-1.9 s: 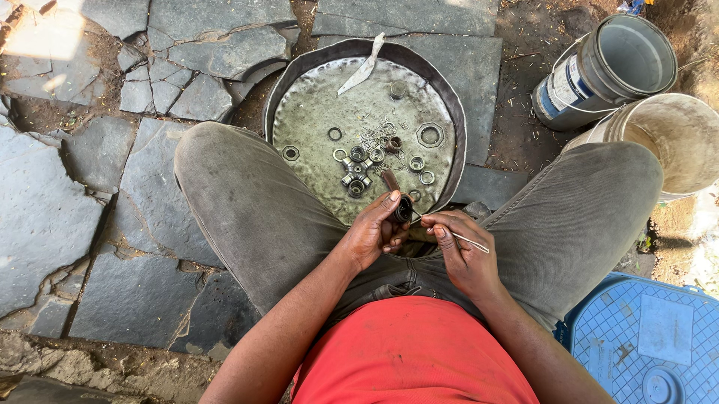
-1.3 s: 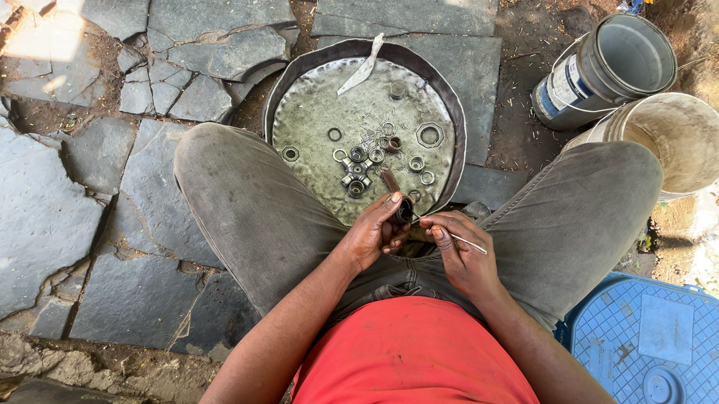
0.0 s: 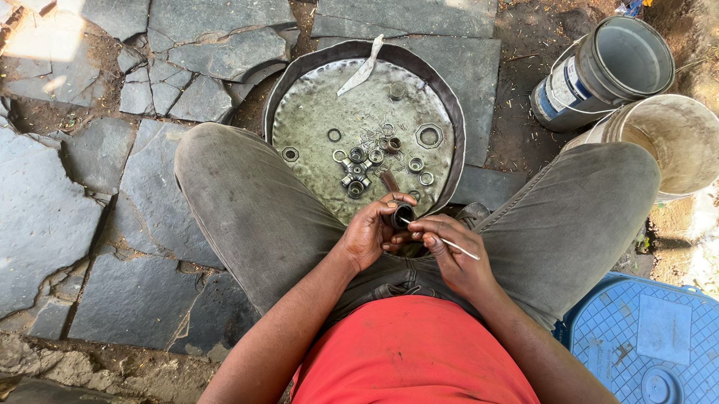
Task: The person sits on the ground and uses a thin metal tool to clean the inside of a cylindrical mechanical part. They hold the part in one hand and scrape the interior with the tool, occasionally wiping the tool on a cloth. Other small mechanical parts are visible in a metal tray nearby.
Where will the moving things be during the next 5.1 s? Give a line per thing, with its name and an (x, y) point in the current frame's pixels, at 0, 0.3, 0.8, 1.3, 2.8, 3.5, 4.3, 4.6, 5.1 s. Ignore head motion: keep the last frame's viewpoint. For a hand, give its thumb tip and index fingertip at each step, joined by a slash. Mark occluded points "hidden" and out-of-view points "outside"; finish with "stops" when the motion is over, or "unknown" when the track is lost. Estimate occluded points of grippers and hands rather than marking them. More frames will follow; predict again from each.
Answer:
thin metal scraping tool: (442, 239) (445, 241) (455, 223) (426, 258) (450, 232) (442, 235) (416, 262) (424, 260) (451, 236)
left hand: (391, 207)/(410, 203) (391, 205)/(409, 201) (397, 212)/(414, 205) (386, 189)/(410, 204) stops
right hand: (424, 236)/(414, 226) (426, 236)/(421, 227) (442, 216)/(424, 222) (411, 258)/(405, 238) (434, 227)/(424, 219) (428, 232)/(415, 222) (404, 265)/(398, 241) (409, 260)/(403, 238) (434, 232)/(425, 221)

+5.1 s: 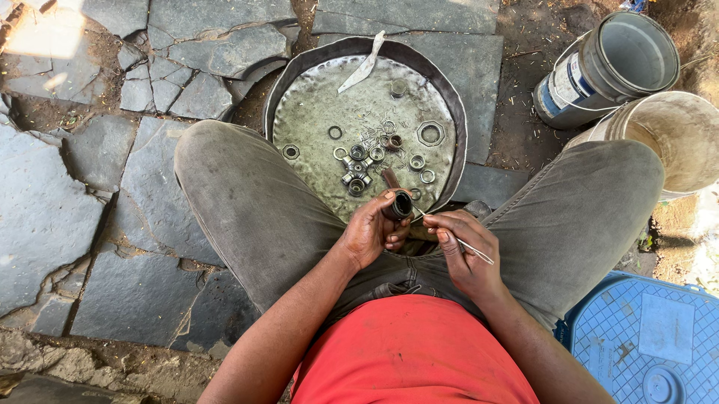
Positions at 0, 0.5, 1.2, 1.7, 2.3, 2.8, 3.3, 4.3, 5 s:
thin metal scraping tool: (453, 235) (451, 233) (451, 234) (450, 234) (453, 222) (432, 253) (451, 231) (456, 224) (439, 239)
left hand: (389, 192)/(408, 194) (391, 190)/(404, 199) (391, 189)/(406, 204) (392, 190)/(406, 203) (391, 208)/(414, 197) (384, 191)/(405, 192) (389, 193)/(408, 195) (401, 197)/(414, 205) (393, 195)/(412, 204)
right hand: (435, 230)/(427, 219) (435, 227)/(426, 217) (435, 228)/(425, 219) (434, 228)/(425, 220) (446, 217)/(423, 216) (414, 253)/(408, 233) (438, 228)/(427, 216) (441, 215)/(425, 214) (422, 235)/(417, 221)

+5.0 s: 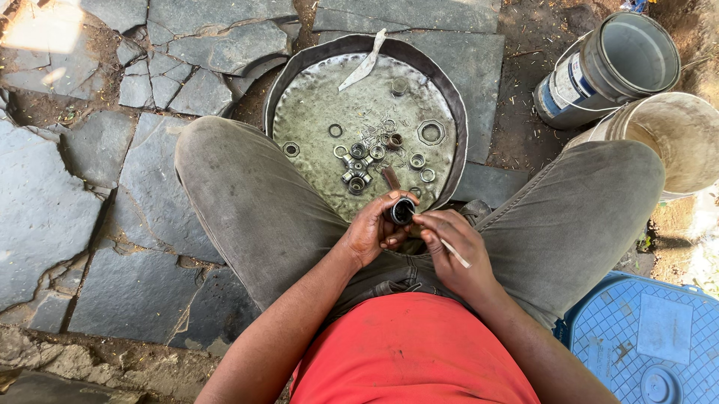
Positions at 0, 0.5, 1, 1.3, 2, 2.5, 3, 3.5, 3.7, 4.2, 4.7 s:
thin metal scraping tool: (439, 238) (434, 250) (447, 234) (448, 235) (446, 238) (452, 226) (439, 248) (448, 231) (442, 241) (438, 249) (442, 244)
left hand: (393, 194)/(413, 202) (390, 194)/(411, 200) (388, 185)/(412, 202) (389, 185)/(407, 203) (391, 185)/(404, 206) (402, 193)/(413, 208) (391, 190)/(412, 205) (395, 195)/(415, 207) (387, 186)/(412, 206) (382, 180)/(410, 208) (389, 183)/(413, 208)
right hand: (423, 234)/(417, 219) (419, 246)/(413, 229) (430, 230)/(422, 217) (433, 228)/(424, 216) (426, 232)/(420, 218) (436, 220)/(424, 213) (421, 243)/(416, 228) (432, 227)/(419, 218) (425, 239)/(416, 224) (419, 248)/(415, 229) (423, 240)/(420, 223)

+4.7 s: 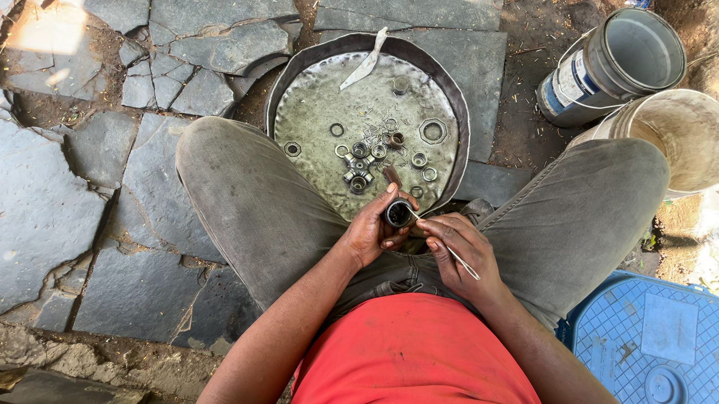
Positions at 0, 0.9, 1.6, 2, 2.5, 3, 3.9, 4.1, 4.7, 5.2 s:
dark cylindrical metal part: (398, 213) (401, 214) (400, 213) (398, 210) (398, 211) (400, 212) (399, 213) (401, 213) (436, 164) (548, 31)
thin metal scraping tool: (443, 244) (451, 224) (436, 242) (444, 239) (442, 240) (446, 228) (445, 237) (439, 240) (363, 226) (305, 216)
left hand: (390, 183)/(414, 207) (396, 188)/(414, 206) (395, 188)/(414, 207) (389, 183)/(412, 204) (392, 184)/(413, 206) (393, 184)/(412, 209) (394, 184)/(413, 208) (394, 185)/(414, 208) (419, 126)/(452, 148) outside/(577, 14)
right hand: (424, 239)/(421, 222) (439, 222)/(422, 215) (418, 240)/(414, 223) (424, 235)/(421, 218) (422, 235)/(418, 219) (429, 222)/(418, 211) (424, 231)/(417, 218) (418, 234)/(412, 217) (426, 203)/(427, 195) (314, 265)/(306, 246)

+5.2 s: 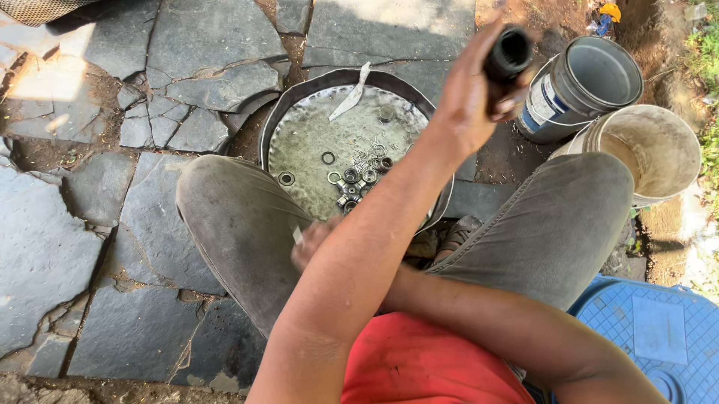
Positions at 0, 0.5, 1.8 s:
dark cylindrical metal part: (508, 56) (489, 50) (384, 229)
thin metal scraping tool: (298, 236) (297, 217) (449, 238)
left hand: (490, 18)/(532, 41) (468, 12)/(506, 35) (375, 208)/(386, 232)
right hand: (308, 283)/(300, 265) (316, 265)/(299, 237) (449, 241)/(424, 230)

